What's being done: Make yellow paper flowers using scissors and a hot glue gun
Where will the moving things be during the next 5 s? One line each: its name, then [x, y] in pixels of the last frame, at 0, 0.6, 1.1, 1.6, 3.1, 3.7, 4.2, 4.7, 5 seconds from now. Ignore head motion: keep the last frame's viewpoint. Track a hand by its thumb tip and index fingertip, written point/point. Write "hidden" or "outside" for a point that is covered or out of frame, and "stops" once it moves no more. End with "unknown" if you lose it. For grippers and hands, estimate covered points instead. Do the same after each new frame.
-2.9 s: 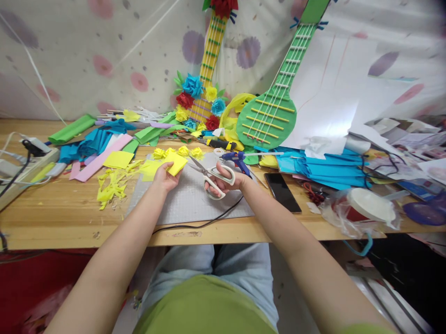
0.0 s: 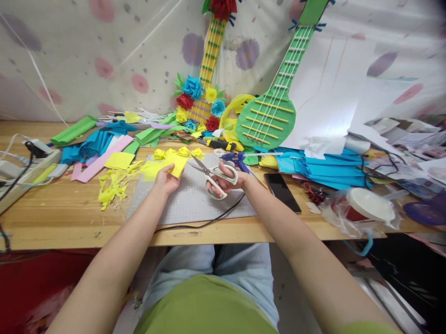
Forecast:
white-handled scissors: [213, 176] [213, 176] [213, 176] [212, 177] [206, 177] [206, 175] [204, 173] stops
folded yellow paper: [177, 164] [177, 165] [178, 165] [178, 165] [181, 165] [185, 168] stops
left hand: [174, 166]/[175, 160] [175, 166]/[176, 160] [174, 166]/[176, 160] [176, 166]/[178, 160] [181, 168]/[181, 163] [187, 170]/[186, 163] [189, 171]/[190, 166] stops
right hand: [217, 163]/[209, 188] [219, 160]/[206, 187] [220, 161]/[208, 188] [218, 162]/[209, 190] [211, 165]/[203, 187] [209, 166]/[202, 186] [209, 162]/[197, 185] [205, 161]/[196, 181] [204, 160]/[196, 179]

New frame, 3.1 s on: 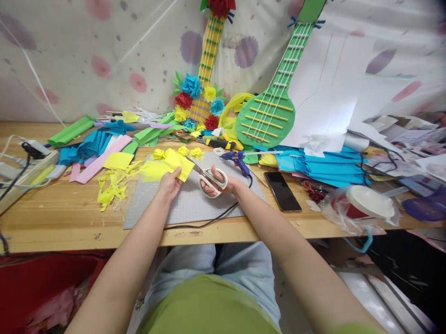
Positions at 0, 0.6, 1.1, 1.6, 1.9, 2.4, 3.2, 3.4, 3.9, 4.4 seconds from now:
white-handled scissors: [206, 176] [206, 175] [204, 173] [203, 172] [202, 171] [214, 168] [213, 175] [213, 175] [213, 175] hidden
folded yellow paper: [180, 165] [184, 168] [186, 168] [186, 169] [186, 168] [183, 168] [191, 176] stops
left hand: [180, 168]/[180, 162] [186, 169]/[186, 163] [189, 171]/[189, 165] [190, 170]/[190, 166] [191, 171]/[190, 165] [184, 170]/[184, 162] [191, 181]/[190, 175] [190, 181]/[191, 175] stops
right hand: [211, 164]/[203, 187] [209, 165]/[202, 186] [209, 162]/[197, 185] [205, 160]/[196, 181] [203, 160]/[196, 179] [210, 174]/[217, 174] [207, 175]/[204, 168] [203, 174]/[201, 168] [203, 170]/[201, 166] [200, 176]/[196, 161]

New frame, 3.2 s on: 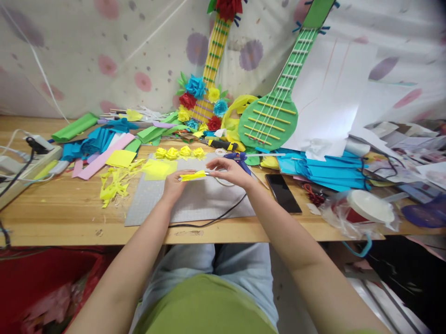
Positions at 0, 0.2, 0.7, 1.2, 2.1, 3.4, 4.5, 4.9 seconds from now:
white-handled scissors: [215, 174] [215, 174] [215, 174] hidden hidden [216, 174] [212, 161] [198, 160]
folded yellow paper: [193, 175] [193, 176] [194, 175] [194, 175] [194, 175] [183, 168] [180, 166] [188, 170]
left hand: [193, 180]/[192, 174] [192, 180]/[193, 174] [191, 180]/[193, 175] [190, 179]/[193, 174] [188, 178]/[192, 173] [187, 171]/[185, 164] [182, 169]/[182, 162] [191, 177]/[191, 171]
right hand: [210, 174]/[207, 168] [206, 174]/[203, 168] [206, 169]/[204, 166] [202, 176]/[200, 161] [206, 173]/[197, 152] [221, 176]/[220, 172] [203, 159]/[207, 162] [192, 167]/[202, 159]

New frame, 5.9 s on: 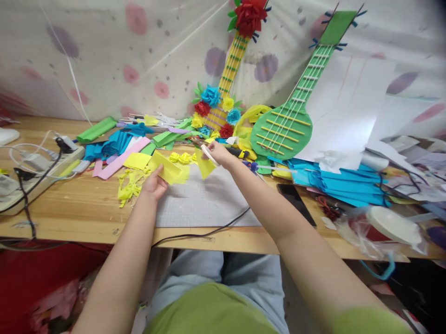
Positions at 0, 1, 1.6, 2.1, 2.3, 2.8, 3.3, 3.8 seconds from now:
white-handled scissors: [206, 151] [193, 156] [195, 159] [197, 162] [188, 162] [179, 159] [199, 162] [224, 166]
folded yellow paper: [165, 168] [174, 168] [197, 169] [169, 168] [142, 167] [142, 168] [177, 167] [211, 173]
cut yellow paper piece: [205, 164] hidden hidden [184, 168] [175, 171] stops
left hand: [162, 165]/[163, 159] [167, 163]/[174, 159] [198, 166]/[196, 165] [164, 164]/[166, 162] [138, 163]/[137, 159] [137, 165]/[138, 161] [178, 163]/[178, 160] [213, 165]/[211, 166]
right hand: [202, 158]/[208, 151] [191, 161]/[198, 156] unknown

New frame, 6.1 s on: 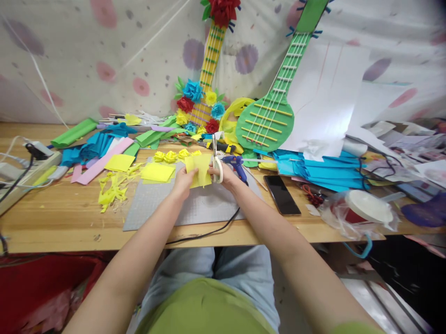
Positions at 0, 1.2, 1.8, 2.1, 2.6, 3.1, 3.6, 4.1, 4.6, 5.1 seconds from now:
white-handled scissors: [216, 161] [216, 162] [217, 162] [215, 161] [217, 161] [214, 171] [213, 174] [210, 177] stops
folded yellow paper: [199, 170] [198, 172] [199, 174] [199, 173] [198, 172] [176, 164] [171, 162] [173, 163] [179, 164] [180, 162]
left hand: [199, 167]/[197, 165] [194, 170]/[188, 165] [193, 173]/[191, 169] [196, 171]/[194, 167] [197, 172]/[194, 167] [176, 162]/[175, 158] [171, 160]/[169, 154] [173, 162]/[171, 156] [179, 162]/[179, 157] [186, 163]/[180, 158]
right hand: [206, 170]/[210, 166] [207, 171]/[213, 166] [209, 172]/[214, 165] [207, 171]/[213, 165] [207, 169]/[214, 163] [211, 171]/[213, 178] [216, 161]/[210, 183] [211, 162]/[203, 186] [213, 162]/[202, 185] [218, 165]/[204, 189]

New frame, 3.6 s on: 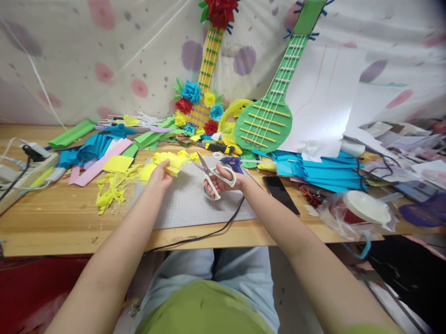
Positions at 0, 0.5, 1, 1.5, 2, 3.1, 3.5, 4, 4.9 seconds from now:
folded yellow paper: [169, 163] [171, 164] [177, 165] [179, 163] [183, 163] [183, 165] [183, 166] [185, 168] [191, 170]
left hand: [169, 161]/[168, 155] [171, 163]/[169, 157] [178, 163]/[177, 159] [184, 165]/[179, 159] [188, 165]/[183, 159] [191, 167]/[183, 157] [191, 168]/[183, 159] [193, 170]/[185, 161] [191, 168]/[188, 164]

